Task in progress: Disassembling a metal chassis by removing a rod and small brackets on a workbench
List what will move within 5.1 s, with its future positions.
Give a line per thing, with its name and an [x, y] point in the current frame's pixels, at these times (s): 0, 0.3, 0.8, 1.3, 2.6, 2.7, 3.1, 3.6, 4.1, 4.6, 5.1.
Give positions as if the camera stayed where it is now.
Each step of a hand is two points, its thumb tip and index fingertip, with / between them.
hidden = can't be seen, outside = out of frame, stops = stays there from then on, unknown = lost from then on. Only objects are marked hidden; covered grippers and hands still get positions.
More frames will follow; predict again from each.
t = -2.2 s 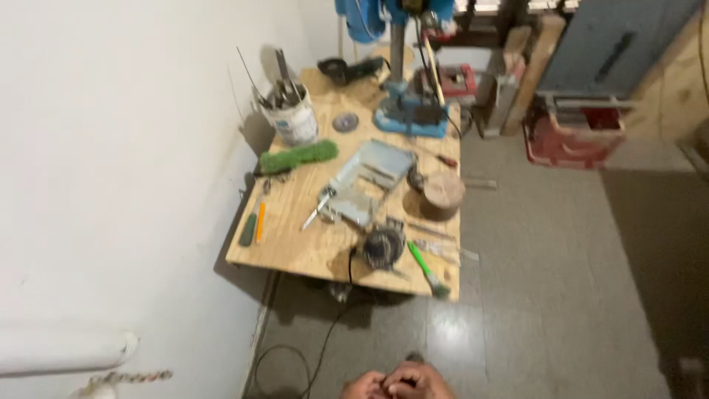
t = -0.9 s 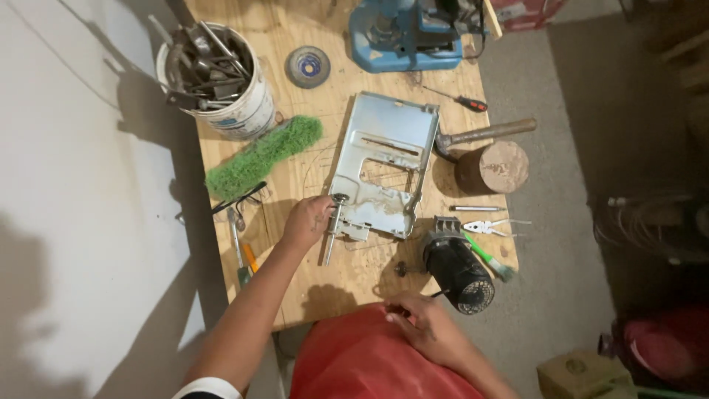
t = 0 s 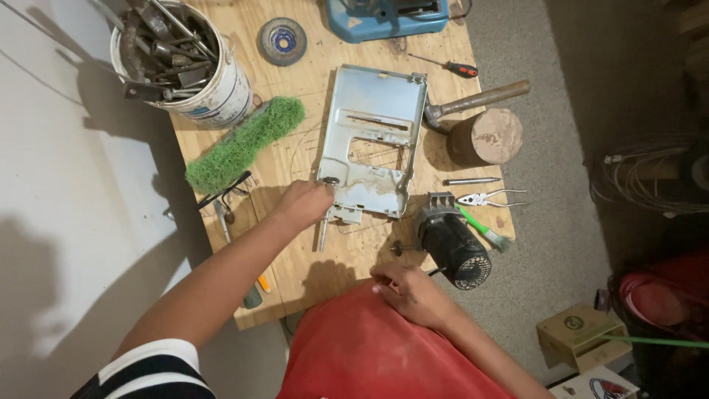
left hand: [310, 201]/[321, 195] [318, 189]/[326, 191] [329, 189]/[310, 197] [321, 188]/[334, 205] [323, 190]/[328, 196] [325, 184]/[323, 189] [322, 202]/[315, 209] [321, 202]/[312, 194] [323, 186]/[314, 184] [328, 187]/[317, 198] [318, 178]/[310, 190]
right hand: [375, 289]/[372, 275] [373, 284]/[371, 271] [374, 280]/[369, 269] [373, 280]/[368, 269] [374, 281]/[372, 271] [375, 280]/[374, 271] [375, 280]/[373, 270] [377, 277]/[374, 266] [372, 279]/[369, 267] [374, 280]/[372, 271] [328, 182]/[319, 175]

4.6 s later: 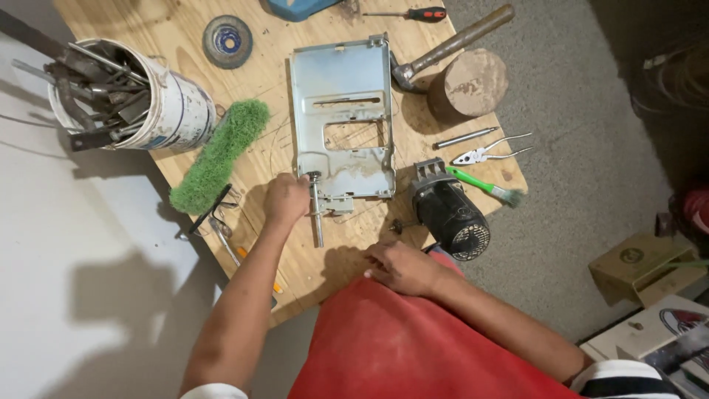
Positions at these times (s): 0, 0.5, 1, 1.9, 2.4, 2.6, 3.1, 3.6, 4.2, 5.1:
metal rod with gear on one end: [317, 209] [316, 210] [319, 205] [319, 186] stops
left hand: [311, 182]/[303, 196] [294, 178]/[291, 190] [306, 231]/[312, 228] [325, 226]/[322, 227] [323, 226]/[319, 227] [324, 226]/[322, 225] [328, 225]/[328, 228] [326, 222]/[330, 230] [324, 218]/[327, 227] [321, 221]/[320, 232]
right hand: [365, 272]/[365, 262] [308, 178]/[298, 172] [319, 181]/[305, 177] [316, 157]/[294, 149] [307, 164]/[294, 156] [303, 162]/[291, 152] [299, 158]/[290, 151] [298, 160]/[296, 148] [311, 161]/[300, 147] [314, 155]/[298, 149]

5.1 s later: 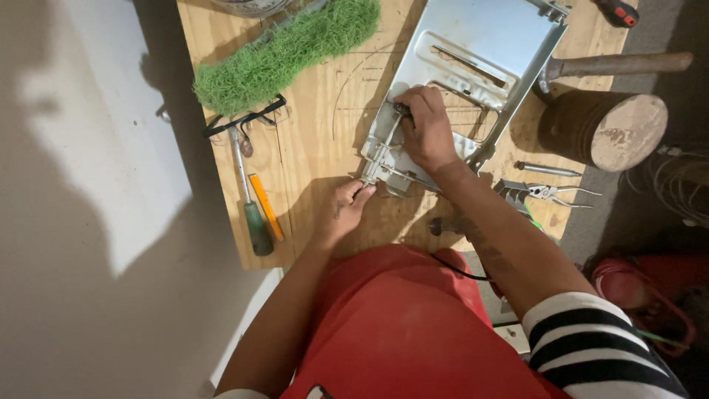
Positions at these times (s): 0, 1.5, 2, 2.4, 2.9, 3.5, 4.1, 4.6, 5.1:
metal rod with gear on one end: [385, 146] [385, 148] [394, 131] [400, 125] [439, 87] [469, 217] [497, 276] [349, 195] [288, 195]
small black hex key: hidden hidden [361, 224] [355, 225] [365, 255] [390, 334] hidden hidden hidden
left hand: [372, 193]/[365, 204] [368, 192]/[365, 201] [369, 185]/[370, 198] [359, 194]/[360, 198] [368, 209]/[358, 182] [393, 292]/[403, 286] [415, 353]/[398, 359] [348, 261]/[345, 269] [300, 272]/[305, 264]
right hand: [406, 116]/[395, 101] [411, 120]/[389, 104] [419, 100]/[415, 82] [427, 100]/[425, 84] [481, 46]/[507, 33] [521, 219]/[563, 196] [444, 336]/[463, 272] [341, 251]/[335, 220] [296, 233]/[299, 226]

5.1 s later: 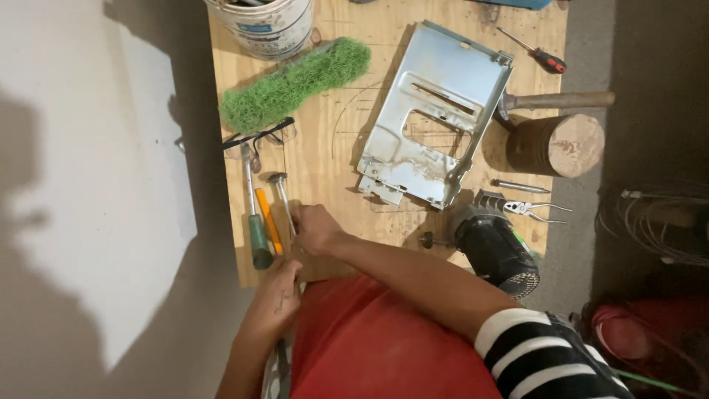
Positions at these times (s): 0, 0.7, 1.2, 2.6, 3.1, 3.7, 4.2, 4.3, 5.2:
small black hex key: hidden hidden hidden hidden hidden [386, 170] [381, 169] [382, 170] [377, 188]
left hand: [295, 277]/[299, 271] [370, 167]/[364, 159] [371, 164]/[370, 161] [361, 195]/[367, 184] [394, 178]/[384, 170] [374, 169]/[361, 163] [374, 169]/[377, 164] [369, 173]/[378, 163] [370, 178]/[374, 177]
right hand: [293, 240]/[295, 235] [387, 199]/[389, 185] [405, 196]/[407, 186] [397, 207]/[399, 190] [399, 205]/[396, 195] [399, 176]/[406, 157] [389, 173]/[382, 174] [389, 176]/[383, 174] [377, 215]/[372, 214]

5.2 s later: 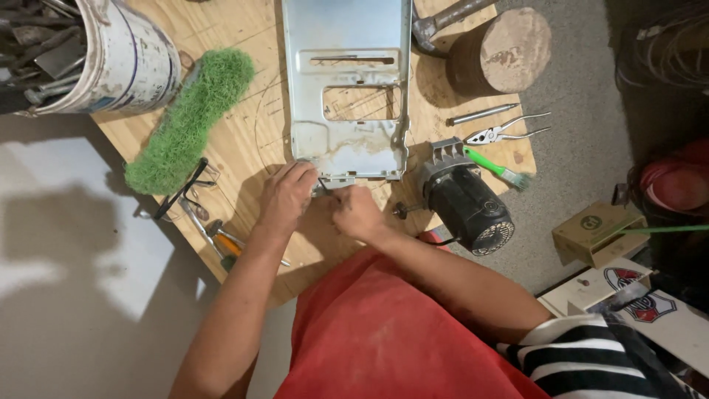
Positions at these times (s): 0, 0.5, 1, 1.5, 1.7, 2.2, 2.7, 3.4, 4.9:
small black hex key: [325, 187] [335, 180] [331, 185] [319, 166] [321, 161] [313, 165] hidden hidden hidden
left hand: [311, 182]/[314, 179] [318, 184]/[317, 184] [314, 182]/[314, 181] [315, 175]/[313, 162] [316, 175]/[315, 167] [305, 171]/[312, 169] [312, 187]/[312, 188] [318, 191]/[313, 181] [289, 197]/[293, 179]
right hand: [337, 212]/[334, 211] [348, 187]/[347, 203] [348, 196]/[345, 200] [325, 144]/[324, 141] [323, 142]/[314, 143] [312, 170]/[310, 173] [320, 177]/[316, 175] [316, 182]/[317, 178] [312, 177]/[306, 178]

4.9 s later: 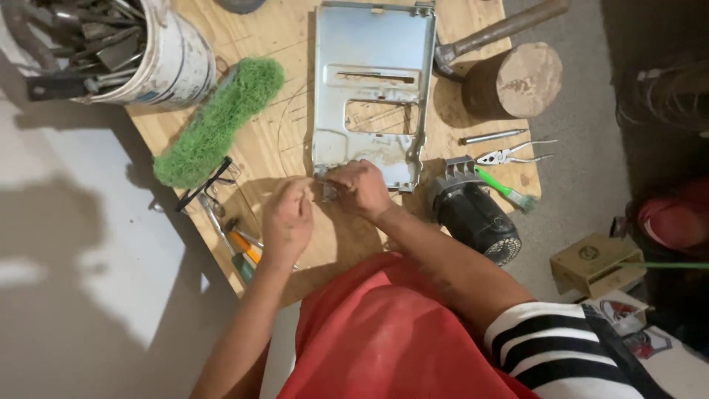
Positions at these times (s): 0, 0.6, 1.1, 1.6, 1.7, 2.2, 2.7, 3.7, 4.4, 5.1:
left hand: [307, 198]/[312, 181] [319, 179]/[328, 193] [328, 194]/[319, 181] [323, 183]/[324, 173] [324, 182]/[325, 174] [327, 184]/[322, 180] [310, 175]/[316, 158] [328, 175]/[332, 161] [319, 164]/[331, 185] [309, 178]/[322, 195]
right hand: [329, 181]/[324, 182] [333, 186]/[329, 184] [327, 187]/[324, 179] [332, 181]/[322, 178] [330, 180]/[322, 178] [338, 158]/[339, 159] [321, 168]/[319, 168] [327, 172]/[322, 166] [320, 172]/[317, 167] [316, 176]/[312, 174]

